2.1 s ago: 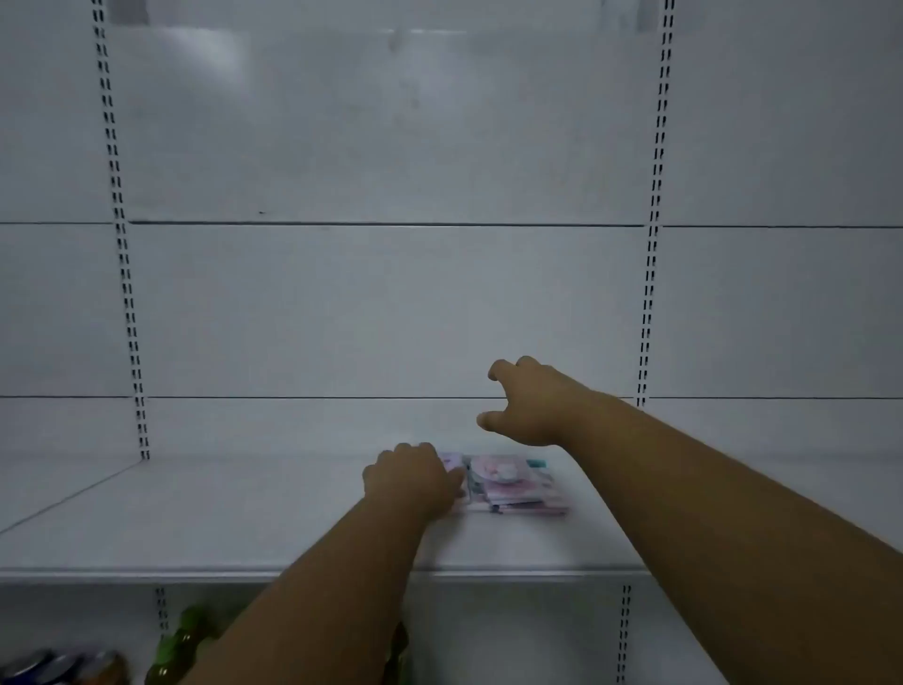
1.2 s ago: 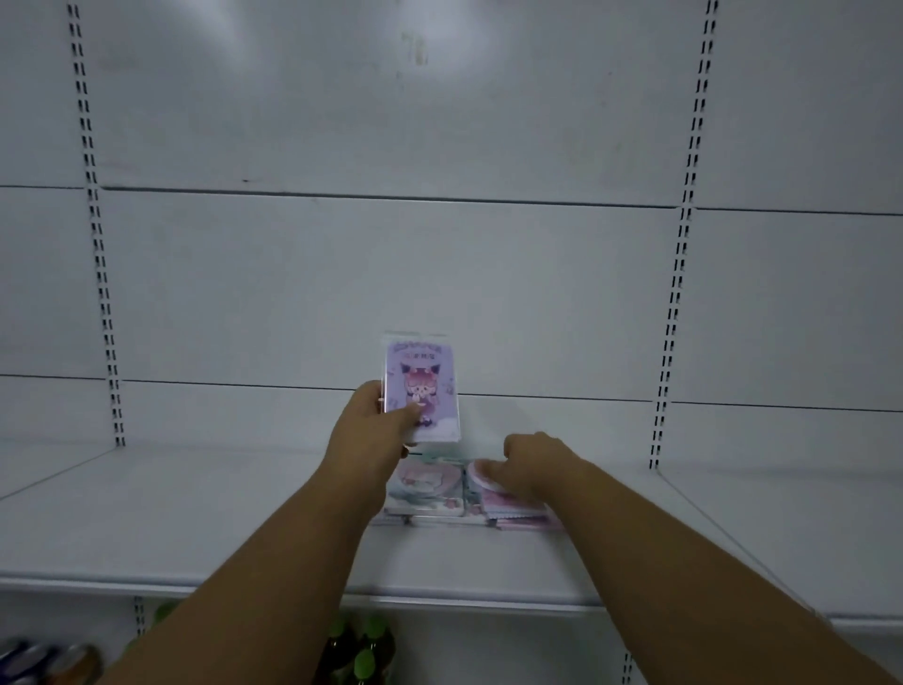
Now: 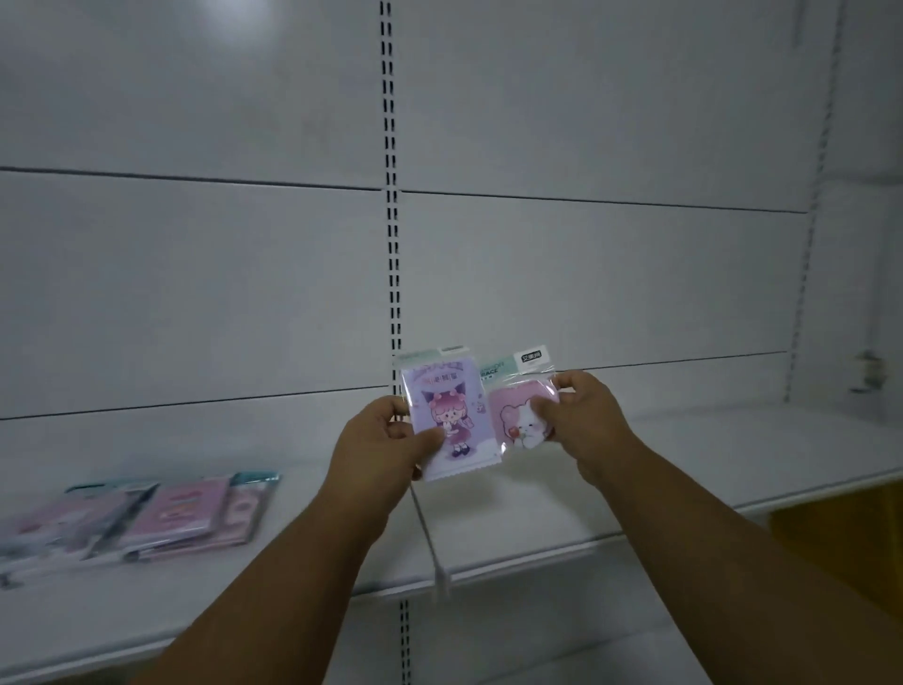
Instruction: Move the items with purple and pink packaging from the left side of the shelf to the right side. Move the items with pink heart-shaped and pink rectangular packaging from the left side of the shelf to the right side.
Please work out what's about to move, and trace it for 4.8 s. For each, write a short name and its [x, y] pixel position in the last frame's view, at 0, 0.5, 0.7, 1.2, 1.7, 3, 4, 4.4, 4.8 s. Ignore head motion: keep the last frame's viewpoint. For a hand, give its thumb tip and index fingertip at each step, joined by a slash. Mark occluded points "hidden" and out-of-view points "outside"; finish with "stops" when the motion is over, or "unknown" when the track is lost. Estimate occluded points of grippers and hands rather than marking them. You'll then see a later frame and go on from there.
purple packet with pink-haired cartoon girl: [447, 414] [521, 457] [518, 468] [509, 473] stops
pink heart-shaped item in clear packet: [522, 408] [603, 393] [596, 393] [606, 408] [625, 444] hidden hidden hidden [637, 453]
pink heart-shaped item in clear packet: [63, 523] [63, 523] [63, 523] [63, 523] [63, 523] [63, 523] outside outside [108, 415]
small pink rectangular packet: [181, 511] [181, 511] [181, 511] [181, 511] [181, 511] [181, 511] [181, 511] [169, 508] [256, 428]
left hand: [439, 435]/[429, 420] [520, 464]/[506, 461] [517, 472]/[489, 473] [557, 390]/[555, 408] [590, 427]/[585, 433] [82, 549]/[55, 545] outside outside [104, 424]/[93, 407]
right hand: [536, 405]/[543, 394] [617, 386]/[620, 378] [610, 386]/[613, 378] [623, 399]/[621, 396] [643, 438]/[661, 437] [123, 448]/[154, 400] [116, 471]/[155, 440] [146, 506]/[192, 485] [260, 428]/[257, 427]

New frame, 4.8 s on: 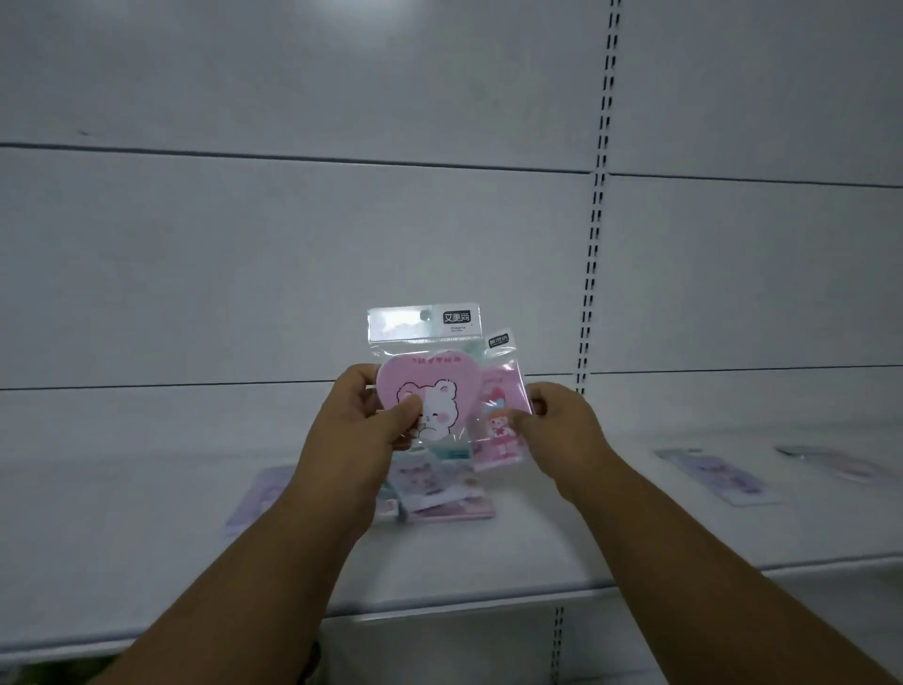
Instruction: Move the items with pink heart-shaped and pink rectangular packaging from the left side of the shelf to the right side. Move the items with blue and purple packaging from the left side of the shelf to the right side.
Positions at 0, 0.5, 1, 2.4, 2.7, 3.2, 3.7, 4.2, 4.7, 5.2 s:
pink heart-shaped item in clear packet: [427, 391] [686, 404] [722, 410] [861, 461] stops
small pink rectangular packet: [498, 410] [712, 445] [720, 475] stops
blue cartoon packet with teal header: [387, 503] [387, 503] [387, 503] [387, 503] [387, 503] [387, 503] [345, 472] [278, 380] [277, 404] [435, 399]
purple packet with pink cartoon character: [427, 480] [427, 480] [427, 480] [427, 480] [427, 480] [427, 480] [427, 480] [427, 486] [407, 451] [535, 406]
left hand: [415, 398]/[406, 382] [661, 412]/[650, 398] [694, 417]/[683, 407] [791, 433]/[769, 431] [691, 430]/[667, 425] [382, 488]/[360, 480] [359, 480]/[295, 459] [268, 400]/[243, 383] [266, 418]/[240, 401] [424, 410]/[403, 395]
right hand: [507, 411]/[506, 409] [734, 439]/[741, 441] [742, 439]/[780, 458] [843, 404]/[833, 384] [733, 368]/[724, 345] [408, 407]/[418, 376] [369, 401]/[385, 379] [392, 460]/[419, 452] [421, 450]/[423, 455] [560, 416]/[557, 417]

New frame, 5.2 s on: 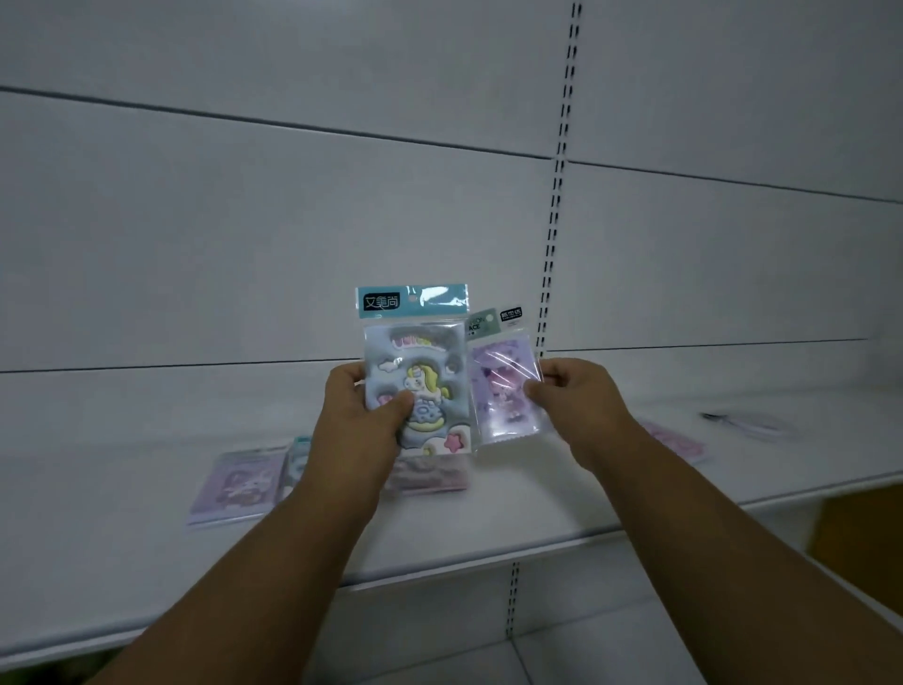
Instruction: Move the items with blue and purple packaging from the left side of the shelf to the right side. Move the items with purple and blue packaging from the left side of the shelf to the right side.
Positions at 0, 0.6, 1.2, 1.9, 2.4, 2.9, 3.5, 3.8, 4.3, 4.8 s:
blue cartoon packet with teal header: [418, 374] [621, 377] [650, 372] [874, 391] [849, 406] [838, 418] stops
purple packet with pink cartoon character: [504, 381] [656, 412] [662, 441] stops
purple packet with white rabbit: [240, 484] [240, 484] [240, 484] [240, 484] [240, 484] [240, 484] [240, 484] [240, 484] [240, 484] [232, 448]
left hand: [405, 386]/[385, 371] [614, 391]/[603, 378] [639, 392]/[624, 378] [819, 371]/[818, 373] [805, 393]/[788, 393] [783, 392]/[759, 378] [612, 443]/[586, 433] [451, 496]/[414, 485] [263, 473]/[224, 473] [205, 443]/[197, 450]
right hand: [530, 389]/[526, 390] [682, 409]/[688, 405] [690, 377]/[683, 394] outside [876, 407]/[892, 411] [841, 381]/[845, 377] [651, 348]/[637, 315] [494, 372]/[484, 337] [322, 371]/[328, 346] [304, 398]/[324, 376]

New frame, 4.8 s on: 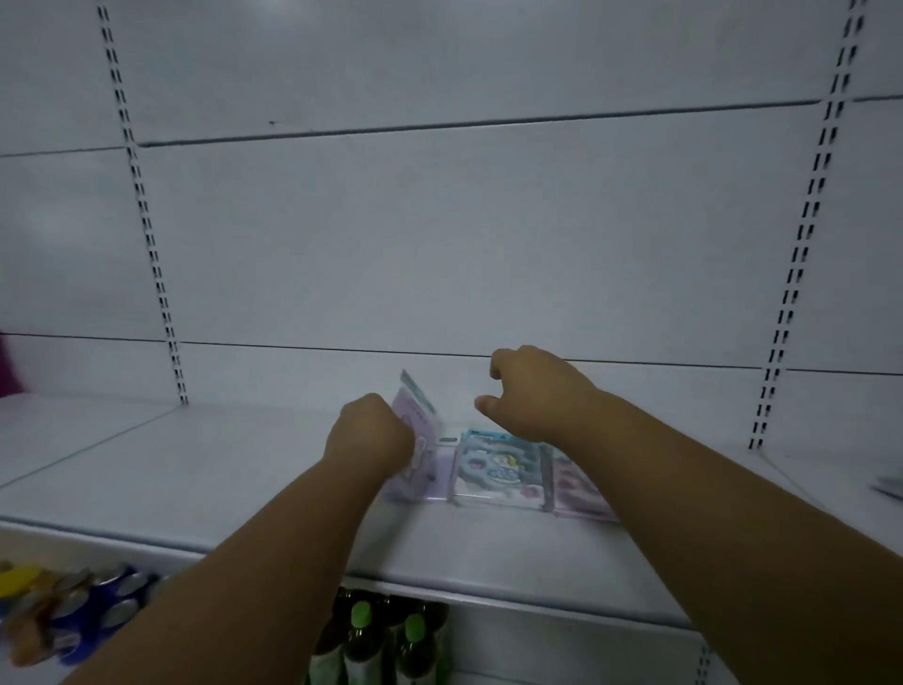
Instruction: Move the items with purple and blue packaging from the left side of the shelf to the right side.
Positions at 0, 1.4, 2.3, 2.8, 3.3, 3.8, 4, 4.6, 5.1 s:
purple packet with white rabbit: [413, 431] [714, 423] outside outside outside stops
blue cartoon packet with teal header: [501, 470] [888, 392] outside outside outside outside stops
left hand: [393, 424]/[387, 428] [707, 445]/[703, 429] outside outside outside outside outside [725, 536]/[675, 522] [466, 452]/[449, 444]
right hand: [477, 395]/[497, 374] outside outside outside outside outside outside [752, 415]/[730, 356] [514, 368]/[518, 335]

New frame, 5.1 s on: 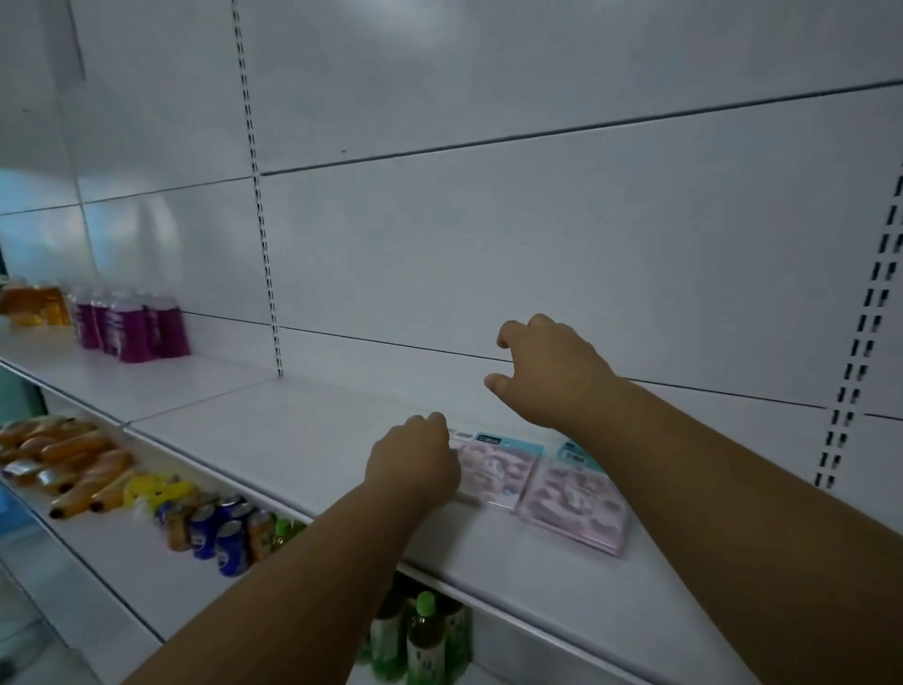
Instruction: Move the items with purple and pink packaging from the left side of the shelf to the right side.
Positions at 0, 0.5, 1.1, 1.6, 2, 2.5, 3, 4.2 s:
purple packet with pink figure: [456, 442] [440, 450] [373, 353] [383, 360] [601, 406] outside outside outside
pink cartoon packet with teal header: [494, 469] [494, 469] [461, 455] [465, 435] [749, 440] hidden outside hidden
left hand: [451, 445]/[440, 435] [425, 443]/[406, 418] [353, 359]/[347, 350] [364, 369]/[354, 357] [575, 433]/[565, 407] outside outside outside
right hand: [485, 371]/[503, 341] [456, 382]/[479, 369] [437, 461]/[480, 459] [477, 432]/[489, 420] [791, 469]/[809, 447] unknown

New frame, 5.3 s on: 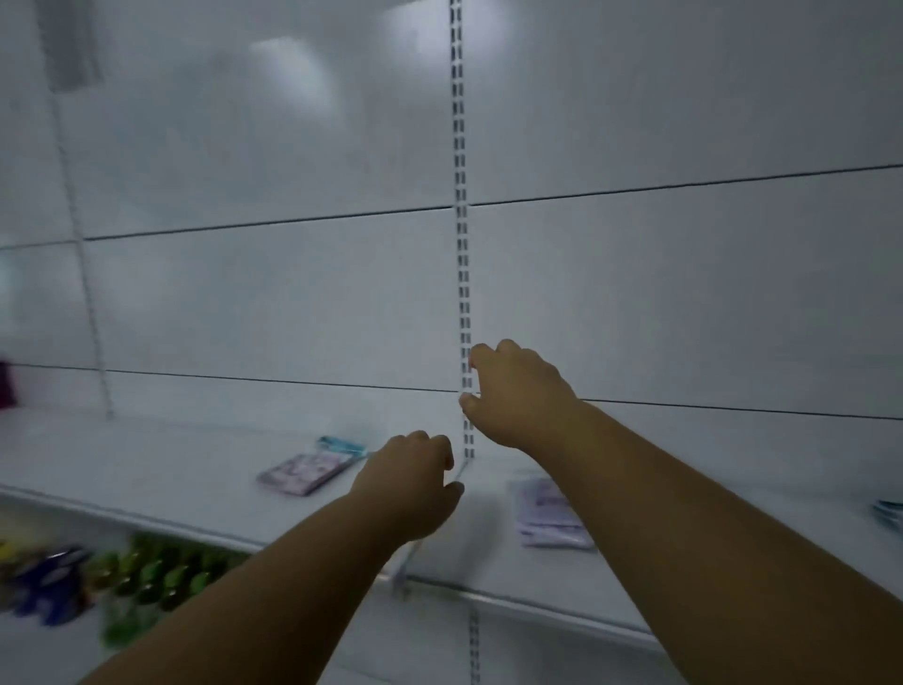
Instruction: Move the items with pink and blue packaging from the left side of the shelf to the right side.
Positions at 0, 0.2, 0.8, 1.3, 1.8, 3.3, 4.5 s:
pink cartoon packet with teal header: [310, 468] [310, 468] [317, 460] [280, 409] [204, 394] [440, 417] outside
small light blue cartoon packet: hidden hidden hidden [278, 465] [267, 450] [538, 489] [598, 489]
left hand: [467, 478]/[453, 459] [301, 495]/[292, 476] [311, 472]/[287, 445] [254, 416]/[253, 414] [181, 403]/[179, 404] [416, 436]/[417, 434] outside
right hand: [463, 388]/[474, 358] [320, 399]/[338, 367] [303, 399]/[325, 378] [301, 380]/[328, 369] [257, 469]/[300, 468] [562, 488]/[586, 482] outside

